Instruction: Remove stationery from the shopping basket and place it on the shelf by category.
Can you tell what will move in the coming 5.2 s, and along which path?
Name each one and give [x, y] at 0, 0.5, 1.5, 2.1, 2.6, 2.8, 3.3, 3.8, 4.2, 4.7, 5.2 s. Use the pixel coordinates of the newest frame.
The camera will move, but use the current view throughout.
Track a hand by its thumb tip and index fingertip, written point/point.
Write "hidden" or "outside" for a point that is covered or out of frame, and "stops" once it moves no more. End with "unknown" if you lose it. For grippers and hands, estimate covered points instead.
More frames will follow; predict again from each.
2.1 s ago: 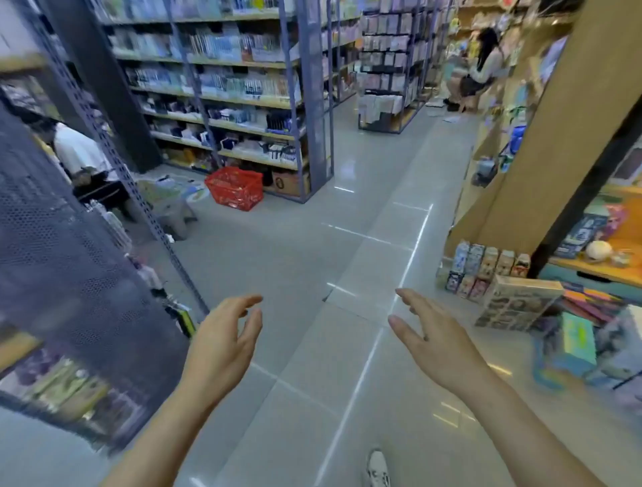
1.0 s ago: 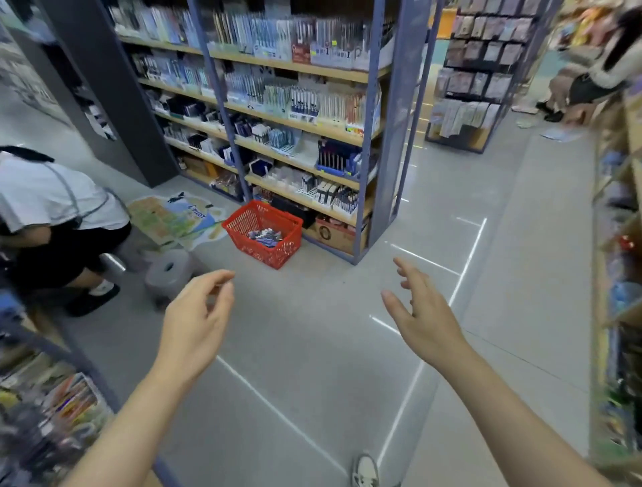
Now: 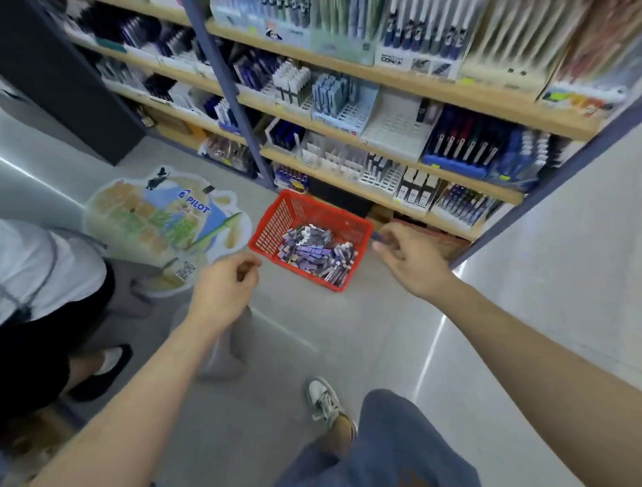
blue lead case with green cap: hidden hidden hidden [310, 239] [320, 232] [316, 226] [310, 218] [328, 185] [321, 182] [328, 179] [322, 176]
left hand: [254, 272]/[260, 266] [262, 215]/[267, 215] [305, 247]/[307, 236] [309, 245]/[313, 235] [304, 228]/[307, 220] [309, 211]/[308, 211] [308, 195]/[308, 196] [309, 184]/[309, 184] [319, 180]/[319, 177] [324, 168]/[323, 170] [320, 167]/[320, 164]
right hand: [374, 245]/[379, 239] [317, 211]/[322, 214] [310, 234]/[312, 234] [311, 231]/[312, 232] [319, 225]/[323, 227] [315, 218]/[320, 220] [312, 207]/[312, 205] [325, 186]/[322, 181] [324, 178]/[315, 176] [330, 168]/[322, 173] [320, 163]/[317, 165]

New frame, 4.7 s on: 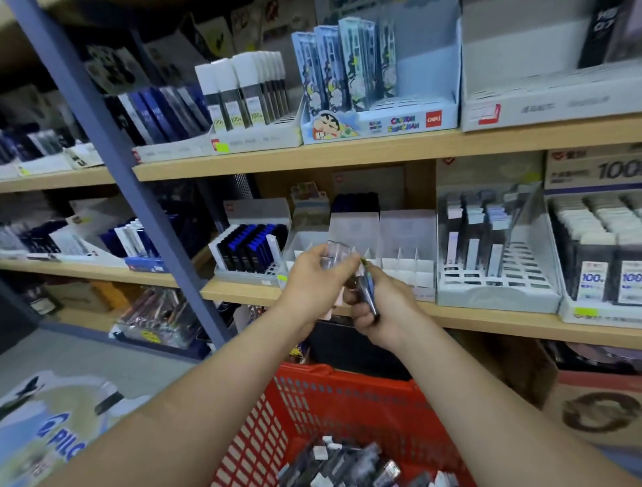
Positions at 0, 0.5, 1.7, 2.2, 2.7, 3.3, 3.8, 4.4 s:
white-capped pencil lead case: hidden hidden hidden hidden [301, 259] [287, 252] [297, 231] [316, 245]
blue lead case with green cap: [368, 291] [353, 282] [321, 254] [331, 264] [343, 242] [348, 244] [369, 240] [374, 240]
left hand: [357, 256]/[354, 262] [342, 259]/[339, 250] [288, 215]/[311, 234] [294, 227]/[320, 233] [302, 256]/[315, 227] [293, 249]/[286, 217] [296, 228]/[293, 217] [315, 241]/[319, 229]
right hand: [364, 263]/[347, 281] [340, 251]/[331, 261] [300, 250]/[291, 261] [295, 273]/[292, 265] [308, 245]/[311, 252] [304, 267]/[309, 256] [330, 256]/[333, 256] [337, 260]/[341, 257]

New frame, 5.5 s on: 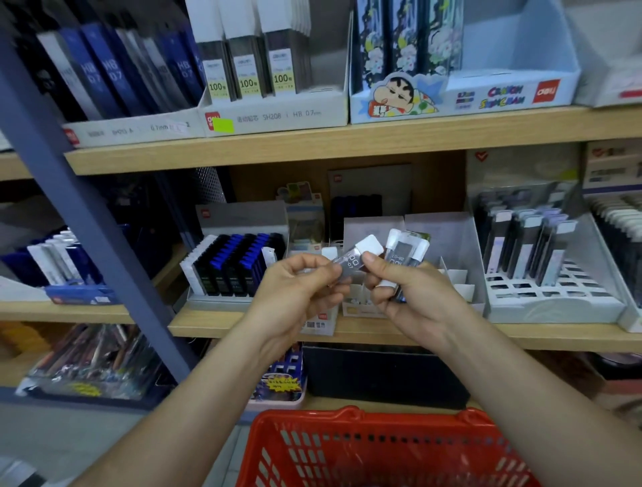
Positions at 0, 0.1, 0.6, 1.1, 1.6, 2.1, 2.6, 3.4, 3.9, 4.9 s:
white-capped pencil lead case: [357, 256] [355, 261] [300, 249] [329, 254] [330, 261] hidden hidden hidden hidden hidden
white-capped pencil lead case: hidden hidden [391, 253] [392, 264] [380, 266] [370, 259] [342, 263] [324, 254] [328, 262] hidden
white-capped pencil lead case: hidden hidden hidden hidden hidden hidden [393, 286] [390, 269] [375, 267] [374, 283]
white-capped pencil lead case: hidden hidden hidden hidden hidden hidden [398, 260] [414, 265] [423, 257] [412, 254]
blue lead case with green cap: hidden hidden hidden [432, 254] [431, 256] [424, 252] [409, 254] [430, 256] [435, 254] [417, 242]
left hand: [340, 268]/[337, 267] [345, 276]/[340, 274] [301, 247]/[295, 231] [327, 245]/[325, 233] [323, 251]/[324, 234] [350, 242]/[358, 226] [332, 244]/[333, 233] [323, 244]/[325, 231] [324, 258]/[330, 247] [367, 260]/[377, 262]
right hand: [359, 261]/[361, 255] [358, 263]/[367, 257] [376, 262]/[377, 260] [383, 258]/[379, 261] [379, 277]/[379, 267] [375, 267]/[370, 259] [357, 276]/[358, 271] [385, 258]/[380, 259] [385, 266]/[383, 261] [367, 273]/[370, 268]

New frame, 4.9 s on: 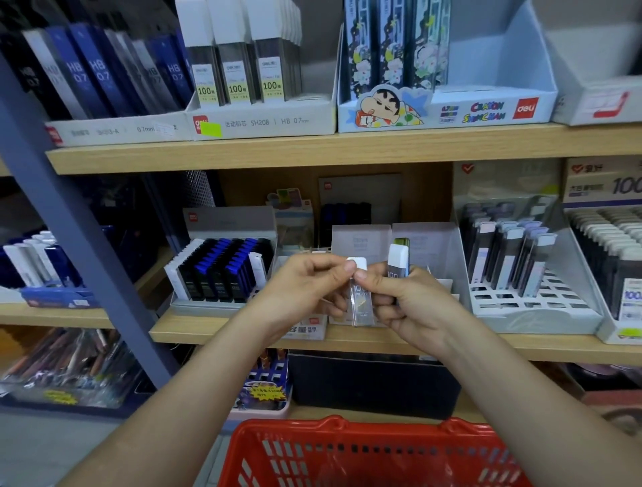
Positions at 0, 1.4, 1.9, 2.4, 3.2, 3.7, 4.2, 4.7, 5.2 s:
small white divided display box: [309, 323] [309, 323] [309, 323] [309, 323] [298, 304] [307, 320] [300, 314] stops
white-capped pencil lead case: [359, 291] [315, 261] [317, 267] [320, 264] [317, 273] stops
white-capped pencil lead case: [397, 263] [371, 272] [366, 281] [360, 283] [355, 288] [342, 294] [268, 253] [296, 267] [299, 272]
blue lead case with green cap: [403, 251] [400, 269] [394, 275] [396, 273] [386, 277] [375, 287] [376, 282] [352, 294] [351, 302]
left hand: [353, 268]/[363, 270] [309, 249]/[316, 238] [313, 268]/[320, 258] [315, 266]/[321, 244] [300, 330]/[300, 310] [314, 308]/[320, 291] [257, 238]/[260, 222] [292, 250]/[292, 238] [298, 256]/[299, 249]
right hand: [353, 281]/[356, 276] [364, 272]/[369, 269] [360, 282]/[363, 279] [358, 278]/[358, 279] [351, 283]/[354, 281] [336, 285]/[338, 285] [370, 266]/[345, 273] [351, 284]/[347, 271] [347, 288]/[340, 266]

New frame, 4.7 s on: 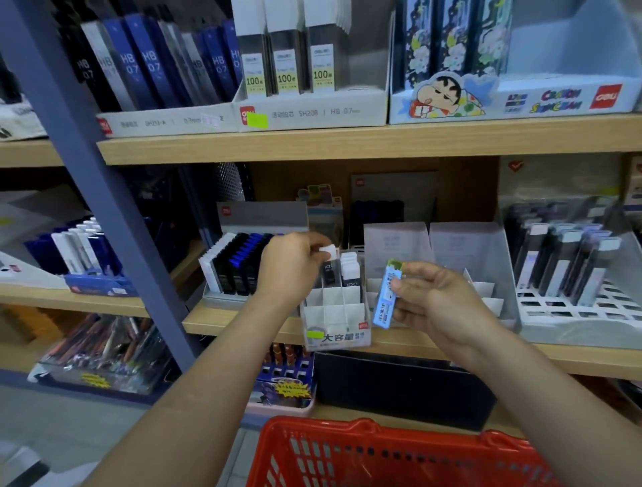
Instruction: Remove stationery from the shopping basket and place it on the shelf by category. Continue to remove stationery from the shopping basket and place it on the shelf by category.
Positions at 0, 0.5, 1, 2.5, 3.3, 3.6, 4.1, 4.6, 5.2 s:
white-capped pencil lead case: [329, 264] [331, 269] [330, 284] stops
blue lead case with green cap: [387, 294] [386, 302] [374, 300] [310, 314] [312, 319] stops
left hand: [325, 247]/[325, 234] [330, 253]/[331, 246] [342, 247]/[346, 249] [308, 290]/[315, 276] outside outside outside outside outside/[395, 464]
right hand: [388, 284]/[384, 270] [384, 287]/[377, 265] [371, 287]/[374, 268] [362, 325]/[349, 325] outside outside outside outside [398, 466]/[380, 456]

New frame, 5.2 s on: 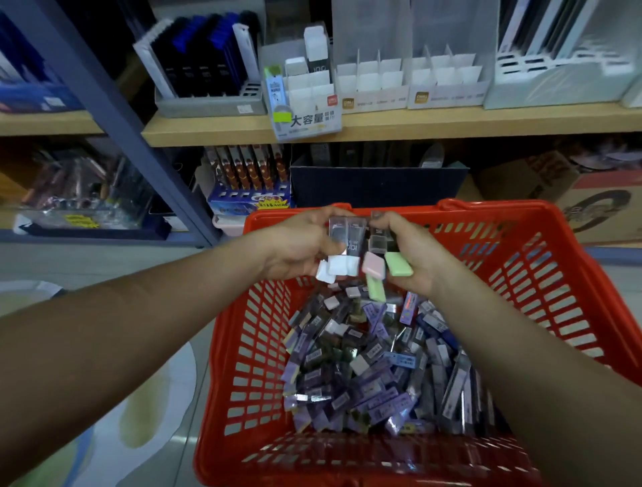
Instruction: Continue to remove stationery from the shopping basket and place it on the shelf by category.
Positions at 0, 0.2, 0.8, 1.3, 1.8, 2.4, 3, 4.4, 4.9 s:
bunch of pastel-capped lead cases: [382, 259] [389, 252] [379, 230] [386, 198] [405, 179] [433, 90] [422, 97] [410, 82] [393, 84]
white-capped pencil lead case: [339, 246] [353, 229] [354, 174] [348, 136] [353, 82] [307, 5] [313, 26] hidden hidden
white-capped pencil lead case: [353, 247] [363, 239] [368, 192] [373, 143] [400, 119] [399, 51] [386, 63] [371, 43] [349, 48]
white-capped pencil lead case: [327, 265] [332, 251] [331, 172] [315, 132] [294, 81] outside [283, 7] [313, 25] [321, 18]
left hand: [344, 251]/[363, 224] [359, 231]/[369, 206] [362, 168]/[347, 142] [376, 146]/[371, 112] [330, 78]/[330, 69] outside [308, 2]/outside outside outside
right hand: [366, 226]/[352, 225] [367, 212]/[353, 214] [354, 174]/[346, 176] [371, 126]/[358, 129] [399, 100]/[390, 103] [366, 13]/[371, 20] [369, 41]/[367, 34] [366, 0]/[356, 30] [335, 35]/[337, 23]

